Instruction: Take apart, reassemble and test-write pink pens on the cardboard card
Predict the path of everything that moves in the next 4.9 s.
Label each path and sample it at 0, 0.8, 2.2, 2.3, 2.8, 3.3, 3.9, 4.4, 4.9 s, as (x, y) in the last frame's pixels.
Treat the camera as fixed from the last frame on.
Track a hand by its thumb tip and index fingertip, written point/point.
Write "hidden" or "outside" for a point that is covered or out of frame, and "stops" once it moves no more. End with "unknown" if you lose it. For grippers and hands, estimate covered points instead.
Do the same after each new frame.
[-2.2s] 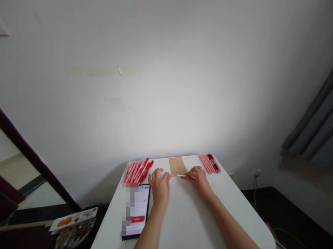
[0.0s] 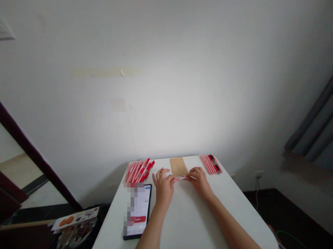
right hand: (186, 176)/(185, 177) (188, 175)/(186, 169) (192, 172)/(191, 171) (192, 173)/(191, 171) (189, 176)/(187, 175) (187, 178)/(185, 177) (185, 177)/(184, 177) stops

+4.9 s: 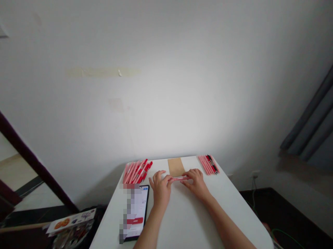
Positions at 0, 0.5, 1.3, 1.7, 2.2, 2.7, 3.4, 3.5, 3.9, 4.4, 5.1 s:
right hand: (182, 179)/(183, 178) (183, 178)/(183, 179) (183, 177)/(182, 176) (184, 177)/(183, 176) (184, 176)/(182, 176) (184, 177)/(183, 176) (185, 175)/(184, 178) (184, 175)/(184, 176) (185, 176)/(184, 176) (185, 174)/(184, 177) (186, 173)/(186, 169)

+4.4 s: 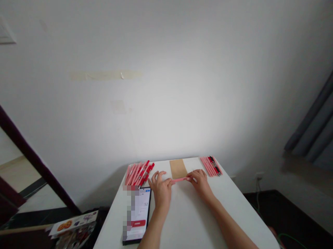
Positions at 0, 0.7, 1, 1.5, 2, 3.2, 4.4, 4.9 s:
pink pen: (180, 179) (180, 178) (181, 178) (194, 177) (195, 180) (196, 180) (194, 170) (192, 172)
brown cardboard card: (178, 169) (178, 169) (178, 169) (178, 169) (178, 169) (178, 169) (180, 177) (184, 183)
left hand: (171, 182)/(174, 182) (172, 181)/(173, 180) (174, 182)/(174, 179) (181, 187)/(181, 183) (183, 192)/(183, 185) (180, 190)/(178, 179) (175, 185)/(178, 184) (177, 187)/(177, 185)
right hand: (187, 176)/(186, 178) (188, 175)/(188, 171) (189, 175)/(190, 175) (199, 167)/(199, 167) (204, 166)/(203, 175) (204, 167)/(204, 174) (197, 168)/(197, 170) (190, 171)/(188, 174)

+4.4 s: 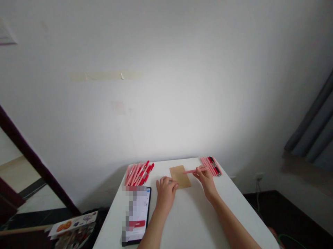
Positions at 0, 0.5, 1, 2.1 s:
pink pen: (195, 171) (192, 172) (193, 177) (190, 178)
brown cardboard card: (180, 177) (185, 183) (185, 185) (186, 187)
right hand: (198, 168)/(198, 170) (191, 172)/(188, 174) (187, 177)/(185, 177) (183, 181)/(182, 182)

